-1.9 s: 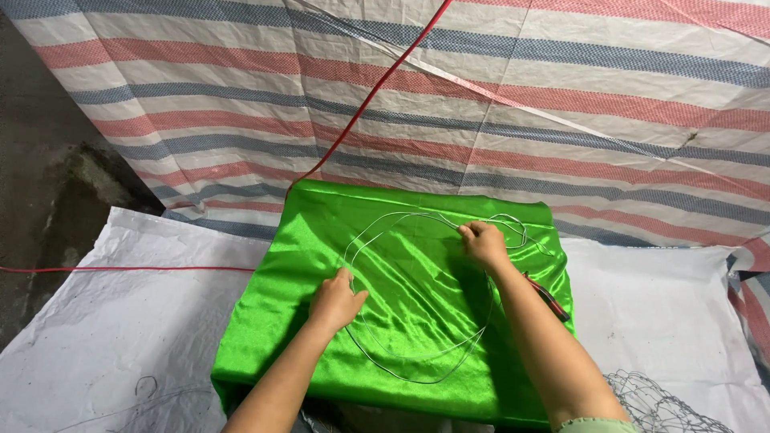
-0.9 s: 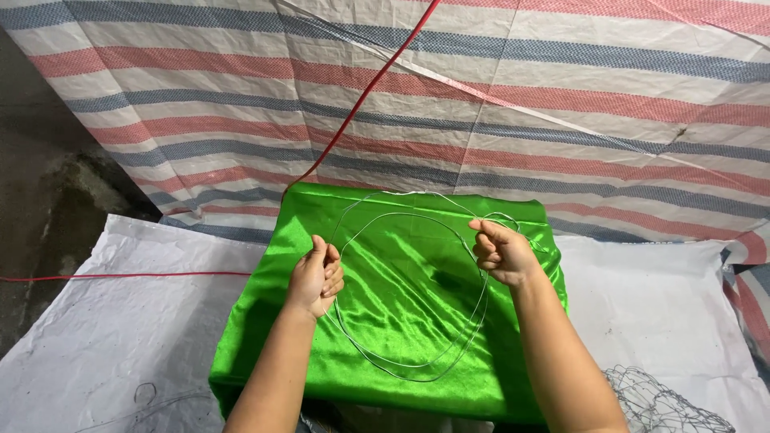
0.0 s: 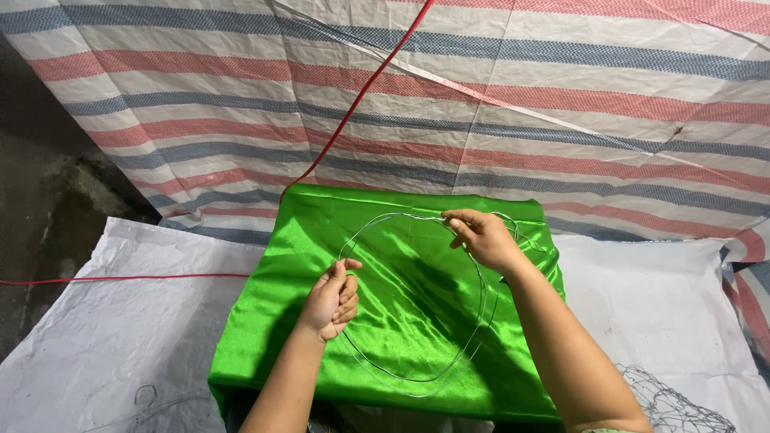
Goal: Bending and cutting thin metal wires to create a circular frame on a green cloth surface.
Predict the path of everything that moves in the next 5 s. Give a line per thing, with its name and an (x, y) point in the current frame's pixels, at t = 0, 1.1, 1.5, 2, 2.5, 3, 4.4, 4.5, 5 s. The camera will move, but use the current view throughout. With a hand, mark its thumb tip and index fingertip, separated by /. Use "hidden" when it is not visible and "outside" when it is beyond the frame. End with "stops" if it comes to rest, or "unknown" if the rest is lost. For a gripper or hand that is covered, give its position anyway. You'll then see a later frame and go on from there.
large wire hoop with twisted joint: (417, 303) (414, 346) (413, 353) (418, 316) (412, 295) (414, 293) (422, 277) stops
left hand: (335, 261)/(358, 263) (406, 253)/(417, 251) (402, 262)/(416, 259) (374, 253)/(382, 233) (361, 301)/(350, 288) (353, 309)/(335, 283) (344, 260)/(349, 251) (320, 256)/(346, 254) (321, 253)/(340, 250)
right hand: (454, 224)/(444, 216) (435, 258)/(441, 260) (442, 270)/(441, 271) (445, 231)/(444, 225) (457, 237)/(456, 234) (454, 241)/(446, 227) (495, 229)/(493, 233) (497, 229)/(490, 228) (496, 237)/(488, 237)

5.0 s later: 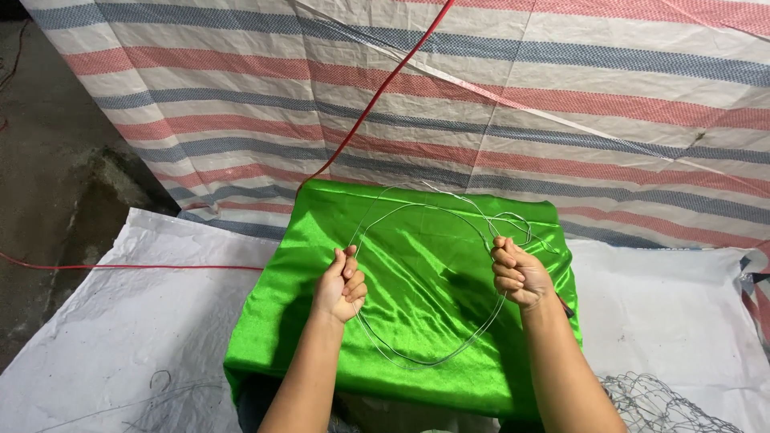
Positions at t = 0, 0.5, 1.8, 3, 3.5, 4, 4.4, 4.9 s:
large wire hoop with twisted joint: (428, 277) (430, 279) (427, 284) (456, 280) stops
long thin metal wire: hidden hidden hidden hidden hidden hidden (278, 266) (429, 266)
left hand: (334, 249)/(353, 247) (348, 259)/(358, 253) (182, 360)/(175, 352) unknown
right hand: (508, 239)/(499, 239) (502, 242)/(492, 244) (481, 261)/(486, 254) (406, 290)/(403, 283) (422, 286)/(418, 283) (389, 282)/(384, 283) (282, 334)/(277, 293) (438, 322)/(421, 313)

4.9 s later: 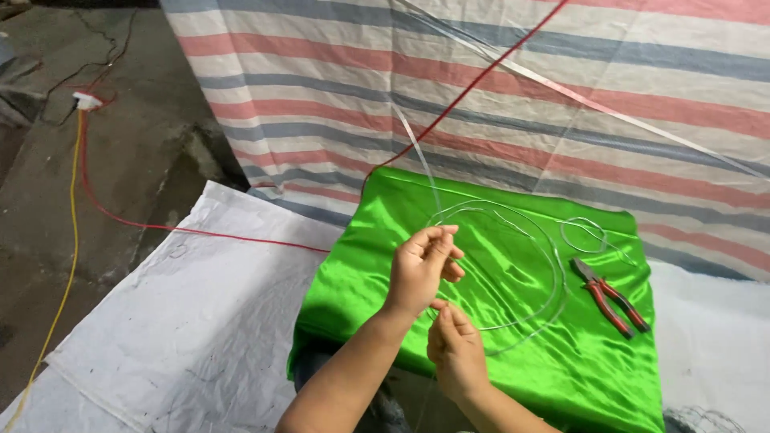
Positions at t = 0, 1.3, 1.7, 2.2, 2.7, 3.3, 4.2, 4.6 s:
long thin metal wire: (438, 259) (543, 341) (512, 297) (510, 274) (483, 234) (472, 259) (438, 251) (450, 259)
right hand: (447, 311)/(431, 303) (536, 260)/(524, 268) (504, 304)/(500, 297) (527, 290)/(516, 284) (529, 240)/(519, 237) (522, 240)/(512, 238) (518, 292)/(512, 295) (514, 288)/(507, 293)

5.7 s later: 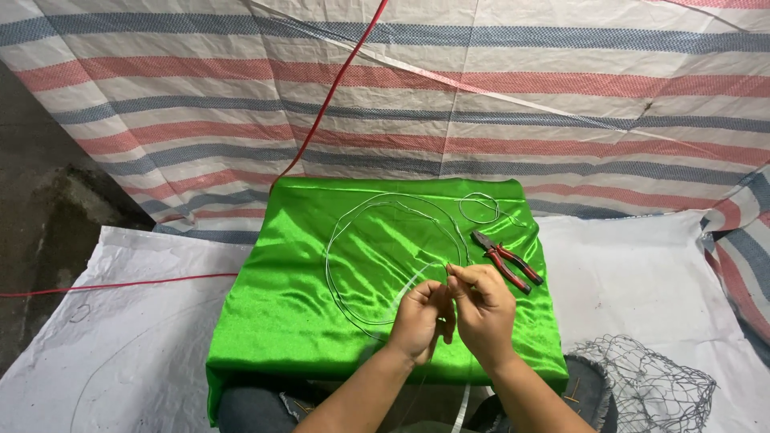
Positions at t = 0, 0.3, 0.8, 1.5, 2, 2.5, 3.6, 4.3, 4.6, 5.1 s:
long thin metal wire: (427, 337) (371, 328) (397, 249) (399, 256) (397, 255) (398, 253) (397, 244) (399, 258) (400, 260) (385, 238)
left hand: (446, 287)/(450, 295) (450, 296)/(455, 304) (323, 264)/(325, 258) (366, 270)/(345, 260) (390, 285)/(343, 254) (388, 282)/(343, 250) (379, 201)/(373, 198) (359, 270)/(355, 230) (360, 262)/(358, 233) (446, 258)/(434, 235)
right hand: (450, 281)/(449, 269) (429, 262)/(428, 254) (442, 211)/(438, 206) (437, 224)/(433, 223) (435, 219)/(434, 217) (437, 219)/(435, 215) (450, 215)/(448, 206) (437, 233)/(436, 228) (436, 232)/(435, 227) (449, 200)/(446, 195)

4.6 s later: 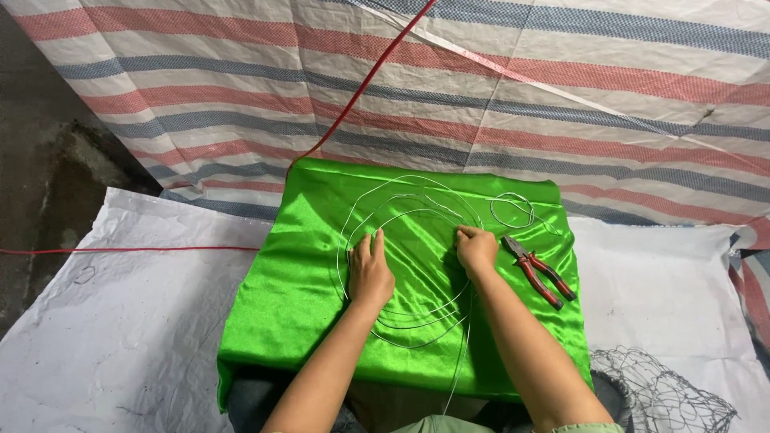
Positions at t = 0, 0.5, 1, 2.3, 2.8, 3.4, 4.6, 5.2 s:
long thin metal wire: (420, 262) (415, 246) (417, 257) (392, 240) (389, 239) (396, 239) (418, 238) (434, 249)
red-handled pliers: (537, 268) (537, 268) (537, 268) (515, 327) (498, 307) (493, 316) (501, 323) (583, 367)
left hand: (379, 262)/(378, 231) (488, 277)/(473, 249) (484, 283)/(486, 282) (460, 266)/(462, 269) (463, 272)/(464, 271) (469, 279)/(470, 276) (478, 283)/(480, 283) (491, 299)/(496, 304)
right hand: (459, 234)/(459, 228) (488, 208)/(484, 201) (489, 222)/(486, 217) (506, 334)/(498, 336) (508, 317)/(491, 306) (490, 319)/(496, 315) (499, 323)/(501, 315) (513, 286)/(506, 270)

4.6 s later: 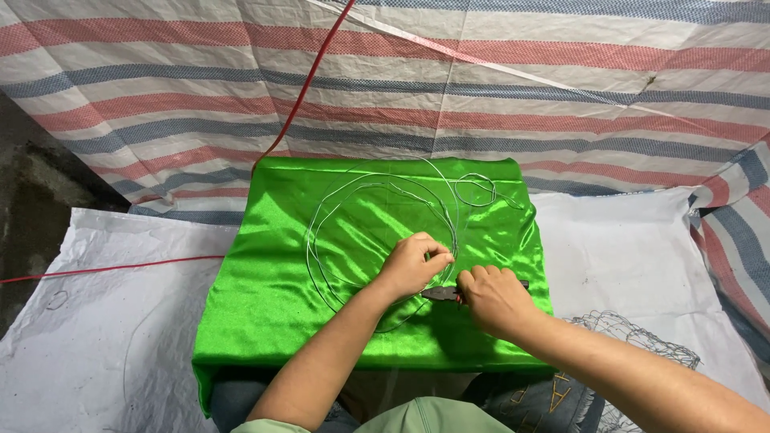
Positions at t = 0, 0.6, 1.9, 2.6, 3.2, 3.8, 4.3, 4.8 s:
long thin metal wire: (385, 223) (398, 230) (386, 292) (403, 314) (400, 291) (414, 314) (409, 301) (419, 293)
red-handled pliers: (463, 293) (515, 316) stops
left hand: (445, 261)/(448, 260) (455, 273)/(460, 278) (412, 232)/(405, 246) (389, 246)/(401, 229) (394, 232)/(403, 240) (384, 227)/(397, 230) (407, 263)/(410, 275) (379, 223)/(389, 236)
right hand: (472, 298)/(474, 291) (476, 259)/(470, 244) (439, 252)/(431, 251) (433, 241)/(423, 245) (450, 236)/(439, 244) (440, 238)/(417, 230) (435, 255)/(427, 262) (466, 262)/(449, 244)

